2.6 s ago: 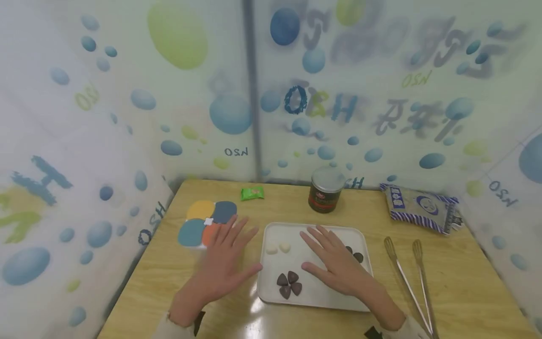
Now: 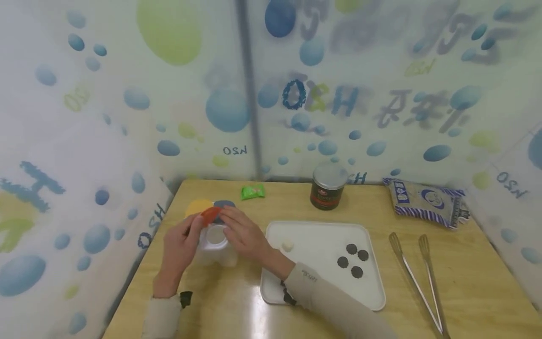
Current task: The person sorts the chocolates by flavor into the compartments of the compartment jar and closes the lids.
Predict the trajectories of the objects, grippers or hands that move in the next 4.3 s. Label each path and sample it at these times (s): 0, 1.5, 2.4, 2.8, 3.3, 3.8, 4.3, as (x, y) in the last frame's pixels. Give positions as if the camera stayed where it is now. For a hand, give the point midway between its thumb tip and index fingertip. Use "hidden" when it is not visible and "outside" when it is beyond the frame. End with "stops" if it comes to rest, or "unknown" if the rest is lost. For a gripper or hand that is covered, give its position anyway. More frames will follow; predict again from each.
metal tongs: (421, 291) (421, 291) (421, 291) (416, 276) (411, 261) (382, 262) (381, 267)
left hand: (199, 216) (208, 203) stops
right hand: (217, 224) (322, 241) unknown

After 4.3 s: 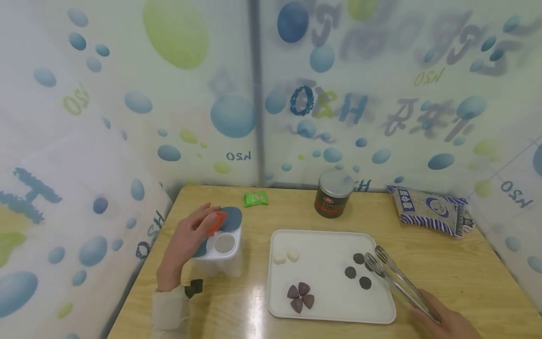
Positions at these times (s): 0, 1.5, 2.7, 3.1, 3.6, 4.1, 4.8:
metal tongs: (401, 282) (365, 261) (252, 251) (248, 254) (270, 263) (286, 265) (348, 269)
round dark chocolate: (370, 265) (342, 237) hidden hidden hidden hidden hidden
right hand: (409, 302) (372, 277) (269, 261) (268, 264) (279, 275) (301, 282) (358, 292)

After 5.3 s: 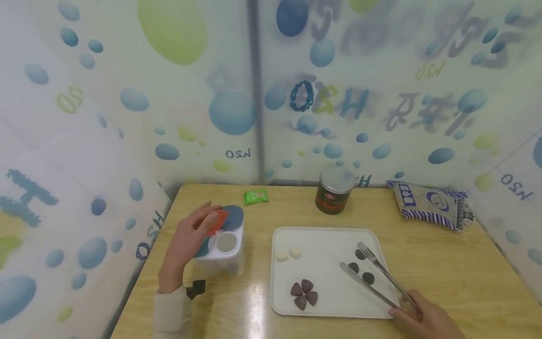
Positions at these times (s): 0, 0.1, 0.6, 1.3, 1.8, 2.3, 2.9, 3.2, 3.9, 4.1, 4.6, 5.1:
metal tongs: (379, 279) (383, 280) (390, 290) (390, 291) (391, 285) (395, 294) (395, 292) (396, 291) (399, 288) (398, 290) (397, 288) (402, 280)
round dark chocolate: (368, 278) (368, 278) (368, 278) (368, 278) (368, 278) (368, 278) (368, 273) hidden hidden hidden (374, 260) (373, 259)
right hand: (389, 305) (393, 308) (400, 314) (396, 311) (396, 307) (405, 315) (402, 316) unknown

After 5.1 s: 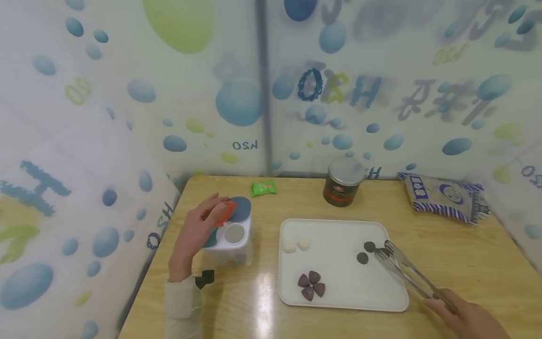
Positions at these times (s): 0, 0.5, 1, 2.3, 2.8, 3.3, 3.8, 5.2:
metal tongs: (412, 275) (408, 275) (406, 278) (409, 275) (406, 276) (406, 275) (399, 271) (367, 245)
round dark chocolate: (382, 253) (381, 254) (375, 255) (373, 255) (374, 255) (373, 251) (369, 250) (343, 226)
right hand: (424, 299) (425, 301) (410, 303) (415, 303) (413, 303) (412, 302) (405, 297) (377, 270)

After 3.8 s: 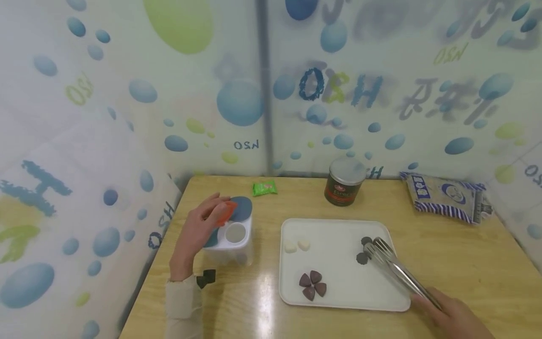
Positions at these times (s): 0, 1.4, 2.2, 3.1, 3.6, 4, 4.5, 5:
compartment jar with colored lids: (230, 235) (230, 235) (229, 235) (231, 233) (238, 226) (245, 223) stops
orange jar lid: (227, 213) (226, 212) (227, 212) (227, 213) (232, 204) (237, 201) stops
metal tongs: (401, 271) (369, 245) (266, 233) (354, 237) (404, 253) (395, 268) (393, 266) (387, 274)
round dark chocolate: (371, 250) (345, 226) (237, 224) hidden hidden hidden hidden hidden
left hand: (222, 202) (222, 203) (223, 202) (231, 207) (235, 197) (242, 197) (238, 192) (241, 191)
right hand: (407, 297) (379, 270) (290, 253) (359, 256) (406, 270) (400, 289) (404, 291) (404, 299)

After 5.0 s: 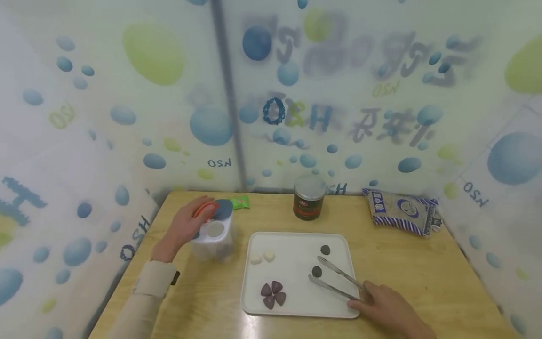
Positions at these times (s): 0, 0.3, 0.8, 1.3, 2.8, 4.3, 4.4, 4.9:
metal tongs: (340, 281) (340, 280) (341, 281) (330, 263) (242, 227) (337, 255) (340, 256) (345, 258)
round dark chocolate: (317, 271) (317, 271) (319, 271) (308, 254) hidden hidden hidden hidden
right hand: (353, 304) (352, 301) (352, 302) (345, 281) (258, 240) (346, 275) (349, 276) (355, 279)

